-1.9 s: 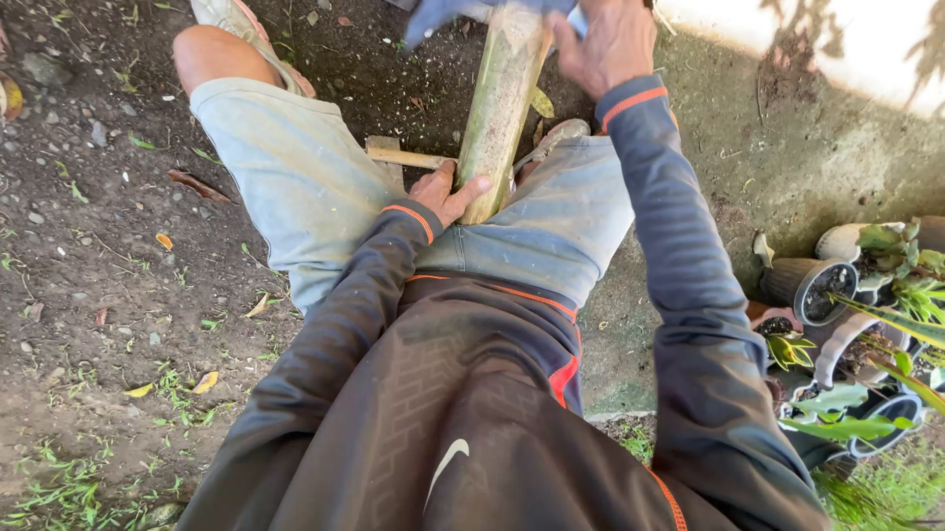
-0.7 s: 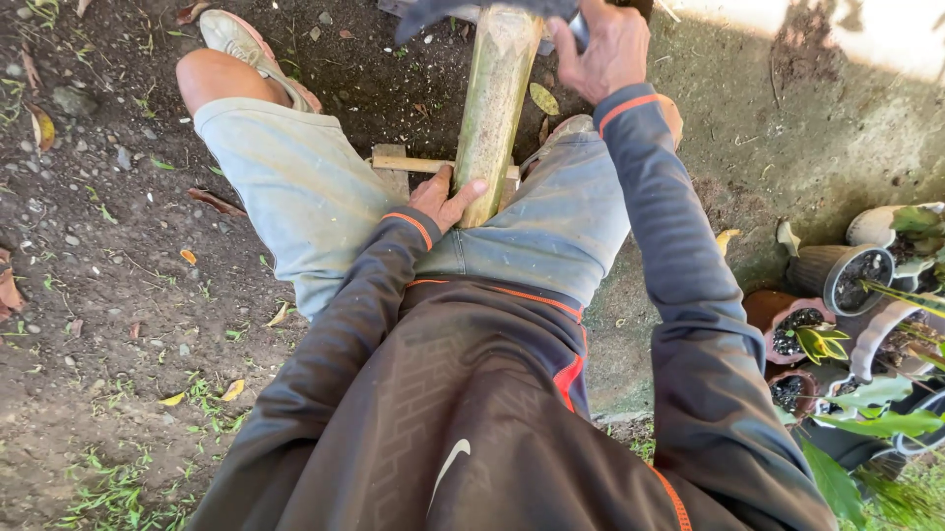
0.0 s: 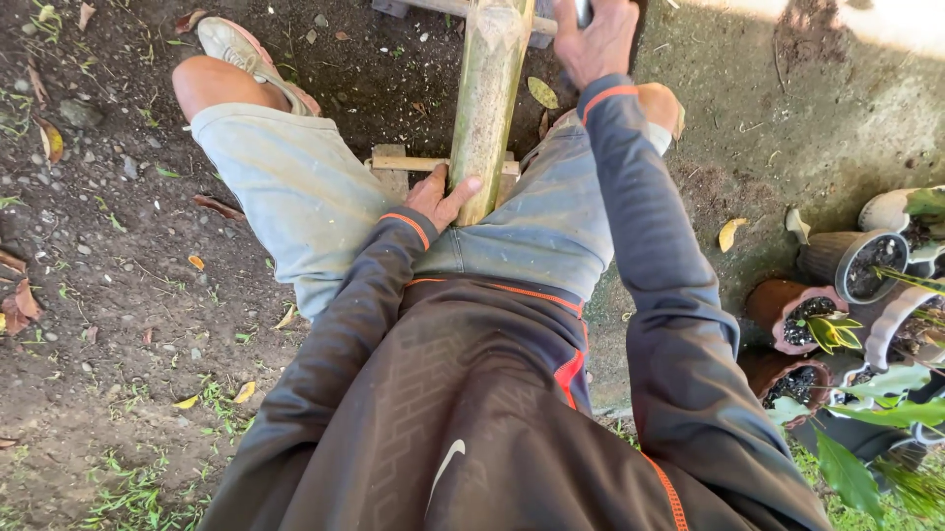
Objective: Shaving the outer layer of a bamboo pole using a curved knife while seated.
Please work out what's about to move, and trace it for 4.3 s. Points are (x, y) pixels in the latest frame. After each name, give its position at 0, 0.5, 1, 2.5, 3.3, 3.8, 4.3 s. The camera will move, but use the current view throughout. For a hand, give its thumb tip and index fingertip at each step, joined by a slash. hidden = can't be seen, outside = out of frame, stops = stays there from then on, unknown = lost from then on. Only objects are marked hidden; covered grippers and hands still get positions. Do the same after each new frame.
curved knife: (582, 12) (483, 25) (582, 24) (493, 82) outside outside outside
bamboo pole: (487, 100) (484, 102) (485, 96) (491, 53) stops
left hand: (477, 181)/(448, 168) (476, 178)/(445, 163) (473, 181)/(444, 167) (407, 16)/(408, 41) outside unknown
right hand: outside/(566, 5) (517, 55)/(542, 56) (560, 4)/(571, 26) (545, 92)/(545, 78) (545, 26)/(546, 21) outside outside

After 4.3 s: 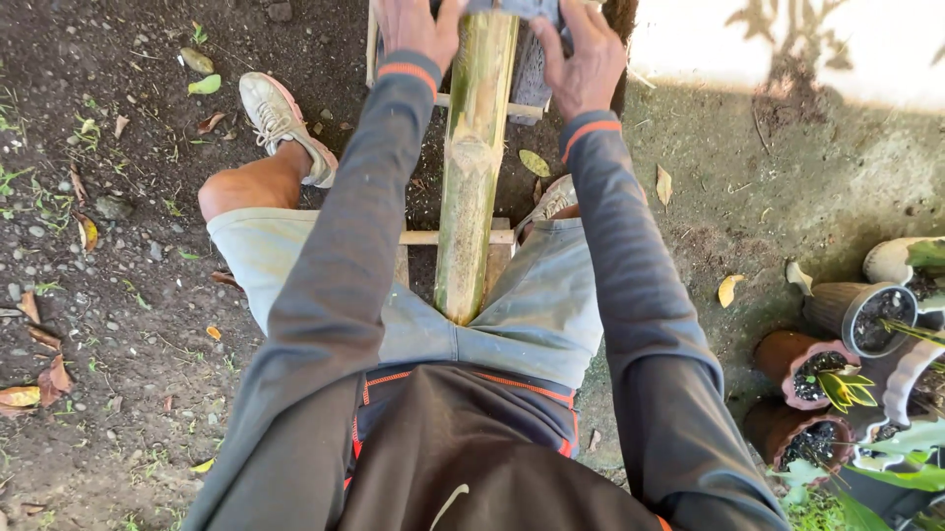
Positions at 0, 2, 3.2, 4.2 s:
curved knife: (529, 7) (523, 40) (544, 12) hidden
left hand: (460, 7)/outside (457, 46)/(445, 37) unknown
right hand: (536, 20)/(557, 5) (519, 58)/(557, 65) (531, 16)/outside outside

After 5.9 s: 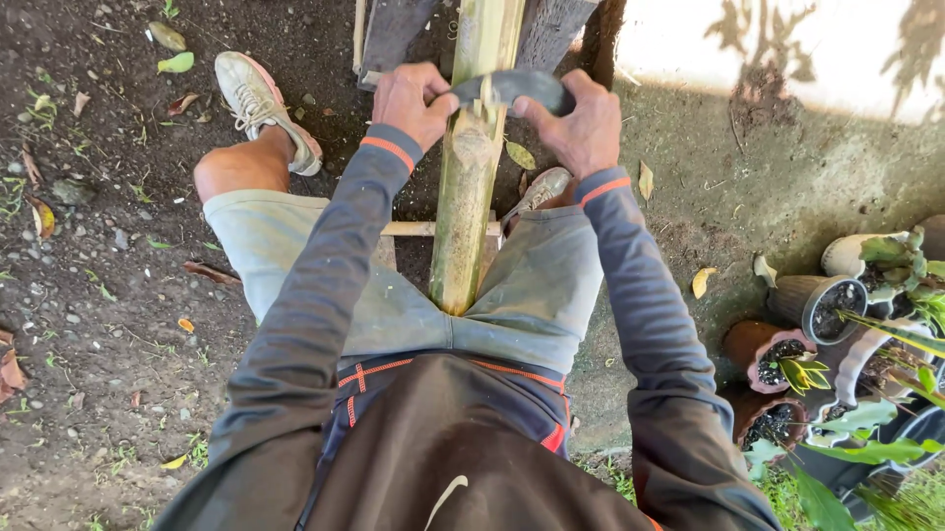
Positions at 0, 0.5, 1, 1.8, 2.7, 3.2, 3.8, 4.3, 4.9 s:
curved knife: (529, 87) (528, 73) (580, 2) (538, 62) (545, 38) (550, 8) (532, 122) outside (553, 18)
left hand: (451, 95)/(444, 91) (452, 77)/(446, 80) outside/(449, 4) (463, 70)/(454, 71) (477, 27)/(466, 27) unknown
right hand: (520, 100)/(561, 105) (524, 85)/(565, 96) outside (532, 77)/(567, 88) (539, 60)/(568, 74) (551, 30)/(573, 54) (526, 137)/(546, 141) (554, 7)/(572, 31) (551, 41)/(570, 60)

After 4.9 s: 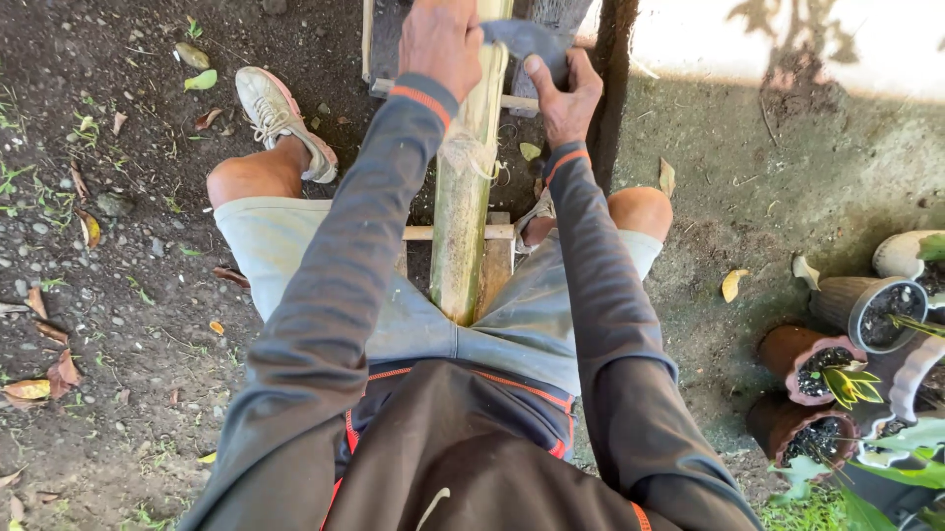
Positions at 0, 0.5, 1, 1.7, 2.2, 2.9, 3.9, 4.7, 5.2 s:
curved knife: (532, 38) (507, 171) (545, 75) (522, 50) outside (510, 94) outside (508, 133) (508, 104)
bamboo pole: (467, 156) (467, 156) (451, 160) (463, 179) stops
left hand: (481, 34)/(468, 30) (465, 184)/(456, 182) (468, 258)/(415, 224) (421, 132)/(410, 121) outside (436, 109)/(428, 109) (448, 3)/outside (439, 154)/(427, 154) (439, 122)/(431, 128)
right hand: (531, 61)/(554, 77) (510, 184)/(524, 188) (553, 108)/(555, 130) (531, 63)/(572, 81) outside (500, 111)/(546, 109) (522, 17)/outside (498, 153)/(544, 144) (513, 123)/(553, 124)

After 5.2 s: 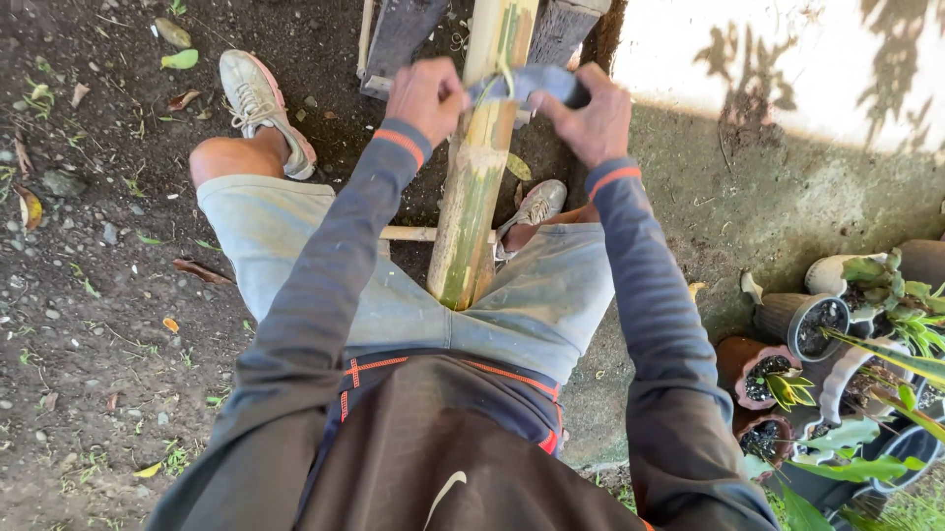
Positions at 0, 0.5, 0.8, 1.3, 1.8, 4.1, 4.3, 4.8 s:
curved knife: (532, 83) outside (542, 65) (539, 86) (560, 5) (541, 20) (534, 66) (537, 52)
right hand: (535, 102)/(571, 106) (560, 12)/outside (540, 77)/(579, 87) (538, 105)/(568, 105) (558, 15)/(587, 6) (532, 38)/(565, 49) (526, 78)/(557, 79) (534, 70)/(566, 80)

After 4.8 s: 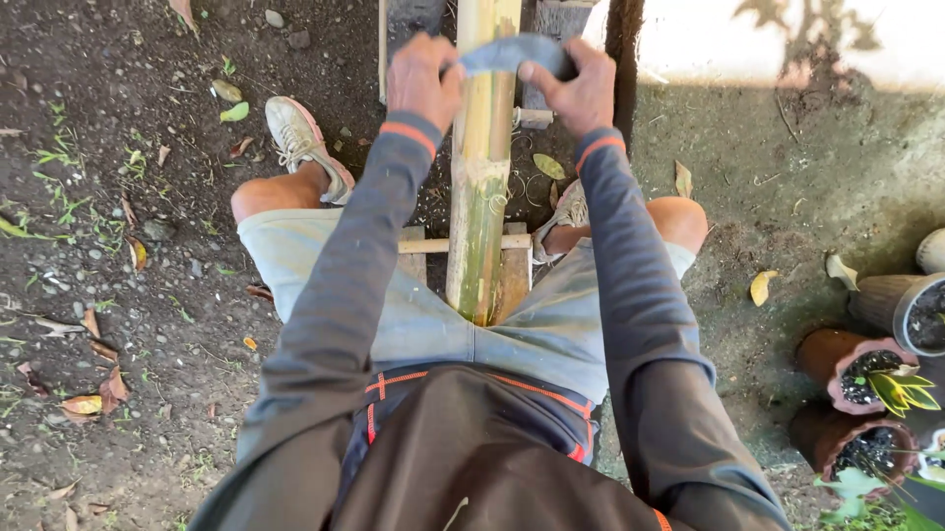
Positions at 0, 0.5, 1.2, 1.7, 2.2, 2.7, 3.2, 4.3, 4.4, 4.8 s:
curved knife: (524, 53) outside (520, 139) (529, 15) (528, 70) (530, 113) (533, 4) (527, 127) (523, 108) (519, 109)
left hand: (459, 67)/(450, 65) outside (451, 154)/(441, 154) (465, 17)/(456, 18) (464, 76)/(451, 79) (470, 117)/(462, 121) unknown
right hand: (523, 72)/(562, 75) outside (515, 150)/(545, 149) (530, 37)/(558, 45) (525, 89)/(553, 94) (528, 130)/(550, 130) (534, 32)/(553, 51) (530, 143)/(560, 152) (529, 133)/(558, 143) (525, 139)/(550, 158)

